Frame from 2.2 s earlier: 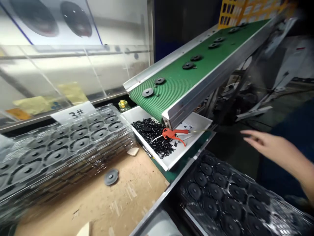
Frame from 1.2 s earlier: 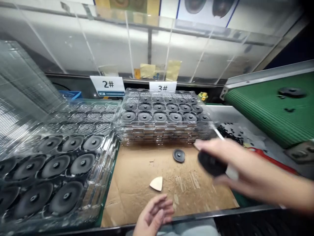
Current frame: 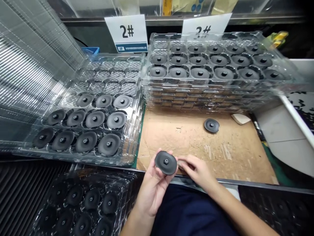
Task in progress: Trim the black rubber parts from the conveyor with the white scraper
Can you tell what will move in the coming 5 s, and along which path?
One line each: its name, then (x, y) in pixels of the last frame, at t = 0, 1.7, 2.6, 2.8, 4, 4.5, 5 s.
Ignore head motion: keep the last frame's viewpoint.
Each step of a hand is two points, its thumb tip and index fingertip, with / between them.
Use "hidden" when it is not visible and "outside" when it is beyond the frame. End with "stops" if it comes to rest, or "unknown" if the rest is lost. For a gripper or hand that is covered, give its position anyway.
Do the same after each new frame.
black rubber disc: (166, 163) hidden (197, 170) (193, 165) (203, 173) (197, 168) (193, 164)
white triangular scraper: (181, 165) (217, 159) (206, 156) (218, 177) (211, 153) (208, 173) (204, 176)
right hand: (182, 160)/(177, 159) (238, 166)/(222, 164) (225, 160)/(213, 150) (219, 171)/(205, 168) (217, 152)/(206, 147) (241, 179)/(215, 177) (228, 169)/(206, 170)

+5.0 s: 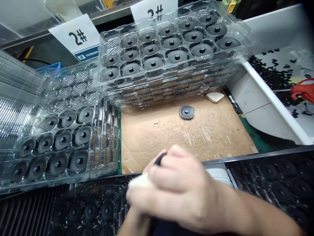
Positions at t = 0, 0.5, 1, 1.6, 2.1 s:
black rubber disc: (156, 162) (153, 159) (149, 170) (151, 175) hidden
white triangular scraper: (140, 182) (176, 153) (148, 155) (171, 175) (143, 181)
right hand: (154, 171)/(144, 175) (174, 151)/(168, 149) (152, 172)/(140, 165) (169, 177)/(157, 176) (145, 179)/(135, 184)

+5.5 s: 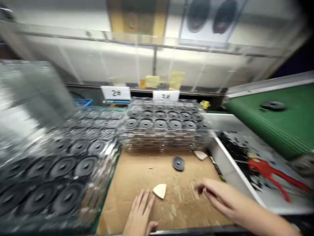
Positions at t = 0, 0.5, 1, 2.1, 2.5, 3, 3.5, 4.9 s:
white triangular scraper: (160, 191) (160, 191) (160, 191) (156, 197) (135, 230) (157, 205) (160, 199) (181, 200)
black rubber disc: (273, 106) (273, 103) (216, 142) (124, 215) (129, 215) (157, 220) (168, 223) (162, 204)
right hand: (204, 192)/(197, 195) (264, 98)/(268, 89) (217, 158)/(206, 138) (151, 199)/(147, 195) (128, 226)/(118, 227) (167, 215)/(155, 209) (170, 200)/(159, 197) (178, 199)/(171, 192)

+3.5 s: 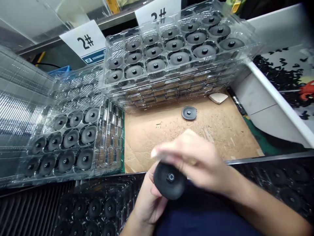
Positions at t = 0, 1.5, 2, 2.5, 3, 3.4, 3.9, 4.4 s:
white triangular scraper: (161, 155) (189, 148) (150, 173) (171, 155) (181, 146) (181, 146) (181, 148) (151, 176)
black rubber disc: (170, 179) (160, 163) (158, 161) (168, 178) (162, 168) (159, 163) (158, 158) (156, 164)
left hand: (168, 183)/(166, 158) (156, 168)/(155, 146) (163, 175)/(160, 153) (171, 176)/(173, 160) (149, 173)/(166, 153) (147, 170)/(161, 150) (155, 163)/(158, 148) (160, 169)/(155, 150)
right hand: (171, 157)/(156, 156) (185, 149)/(177, 143) (163, 175)/(148, 168) (163, 170)/(152, 177) (183, 142)/(175, 138) (184, 149)/(179, 140) (178, 151)/(171, 148) (161, 174)/(146, 170)

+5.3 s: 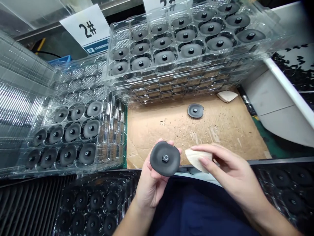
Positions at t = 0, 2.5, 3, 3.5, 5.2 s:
white triangular scraper: (198, 159) (180, 146) (155, 115) (148, 130) (180, 154)
black rubber disc: (165, 159) (157, 150) (161, 134) hidden (159, 166)
left hand: (161, 172)/(161, 143) (145, 158)/(158, 136) (153, 135)/(166, 127) unknown
right hand: (194, 162)/(187, 155) (183, 142)/(175, 142) (160, 118)/(150, 126) (170, 126)/(155, 129) (183, 151)/(177, 148)

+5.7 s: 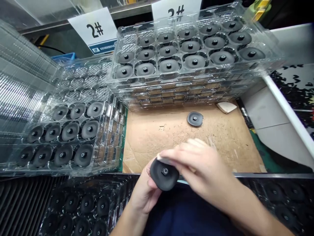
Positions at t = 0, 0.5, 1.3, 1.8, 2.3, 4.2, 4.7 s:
white triangular scraper: (164, 159) (142, 180) (164, 188) (182, 181) (162, 178) (154, 191) (166, 162)
black rubber disc: (164, 172) (162, 172) (158, 170) (168, 178) hidden (150, 170) (160, 175)
right hand: (169, 165)/(156, 166) (162, 169)/(146, 173) (159, 180)/(146, 182) (187, 180)/(174, 178) (178, 176)/(159, 178) (148, 188)/(137, 189) (177, 174)/(163, 168)

